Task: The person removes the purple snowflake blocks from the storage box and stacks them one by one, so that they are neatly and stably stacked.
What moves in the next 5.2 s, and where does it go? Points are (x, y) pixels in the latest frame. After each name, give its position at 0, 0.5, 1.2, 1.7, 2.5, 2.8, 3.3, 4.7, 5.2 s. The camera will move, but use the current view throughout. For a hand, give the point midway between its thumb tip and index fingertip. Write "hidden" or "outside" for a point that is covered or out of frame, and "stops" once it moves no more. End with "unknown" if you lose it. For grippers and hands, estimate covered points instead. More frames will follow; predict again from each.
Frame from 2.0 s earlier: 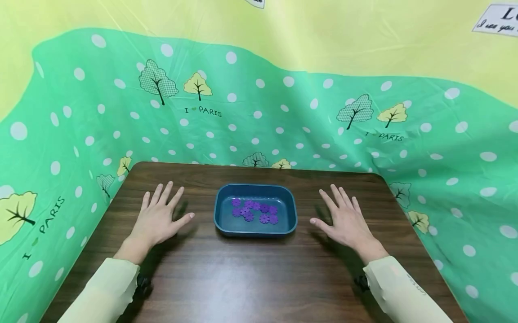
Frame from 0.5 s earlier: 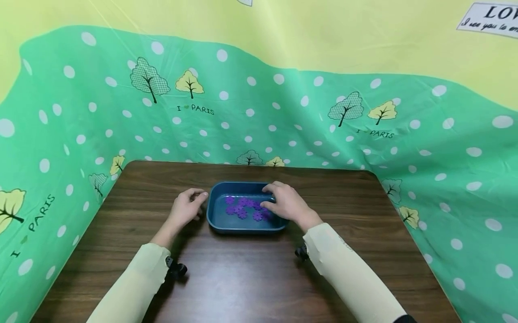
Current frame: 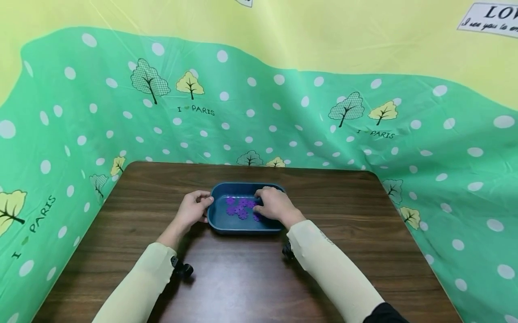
purple snowflake block: (258, 205) (258, 204) (259, 202) (274, 195) (299, 197) (302, 202) (303, 204) hidden hidden
right hand: (261, 203) (262, 207) (262, 205) (276, 198) (304, 199) (308, 204) (309, 207) (284, 187) (261, 195)

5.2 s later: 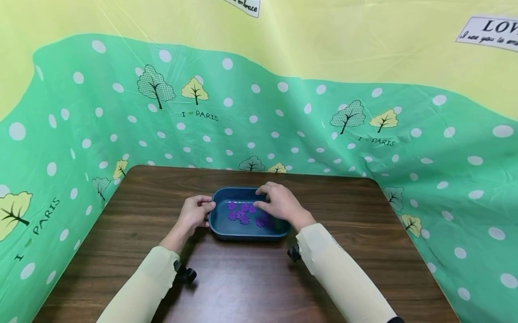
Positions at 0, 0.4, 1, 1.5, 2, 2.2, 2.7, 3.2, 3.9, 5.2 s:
purple snowflake block: (244, 220) (244, 220) (243, 217) (243, 218) (243, 217) (245, 215) (251, 210) (262, 206) (289, 202) (304, 211)
right hand: (263, 200) (252, 210) (248, 220) (248, 219) (249, 219) (250, 218) (255, 213) (267, 209) (297, 205) (313, 214)

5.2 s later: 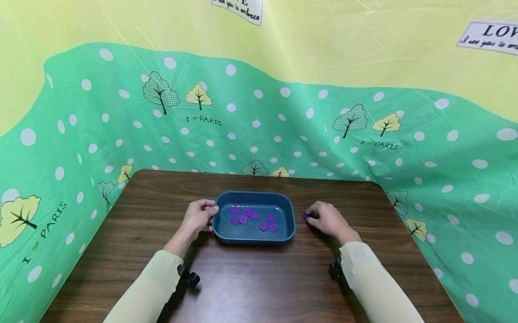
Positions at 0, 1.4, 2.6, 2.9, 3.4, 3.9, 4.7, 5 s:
purple snowflake block: (264, 227) (264, 227) (264, 227) (263, 226) (263, 226) (263, 225) (266, 217) (274, 212)
right hand: (316, 218) (304, 204) (269, 222) (268, 227) (268, 228) (267, 228) (271, 220) (279, 214)

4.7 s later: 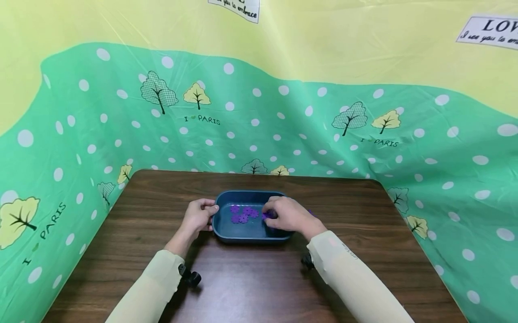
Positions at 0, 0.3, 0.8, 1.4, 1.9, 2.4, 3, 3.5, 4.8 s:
purple snowflake block: (266, 216) (274, 211) (290, 204) (307, 209) (307, 214) stops
right hand: (272, 218) (279, 213) (297, 207) (316, 212) (316, 217) (317, 217) (313, 207) (295, 201) (273, 217)

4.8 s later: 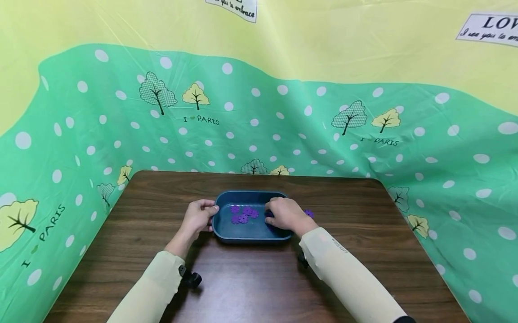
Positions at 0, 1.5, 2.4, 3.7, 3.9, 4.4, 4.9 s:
purple snowflake block: (270, 214) (269, 215) (281, 205) (307, 212) stops
purple snowflake block: (274, 226) (274, 226) (274, 226) (274, 226) (275, 224) (273, 215) (245, 225)
right hand: (273, 217) (272, 219) (284, 209) (314, 215) stops

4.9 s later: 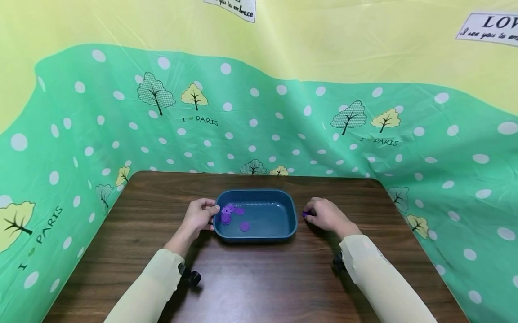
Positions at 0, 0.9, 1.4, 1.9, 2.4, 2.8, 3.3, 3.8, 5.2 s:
purple snowflake block: (244, 226) (243, 227) (243, 227) (243, 227) (243, 227) (244, 226) (244, 226) (244, 224) (280, 204)
right hand: (314, 217) (299, 203) (278, 205) (257, 217) (248, 226) (248, 226) (249, 227) (250, 224) (287, 206)

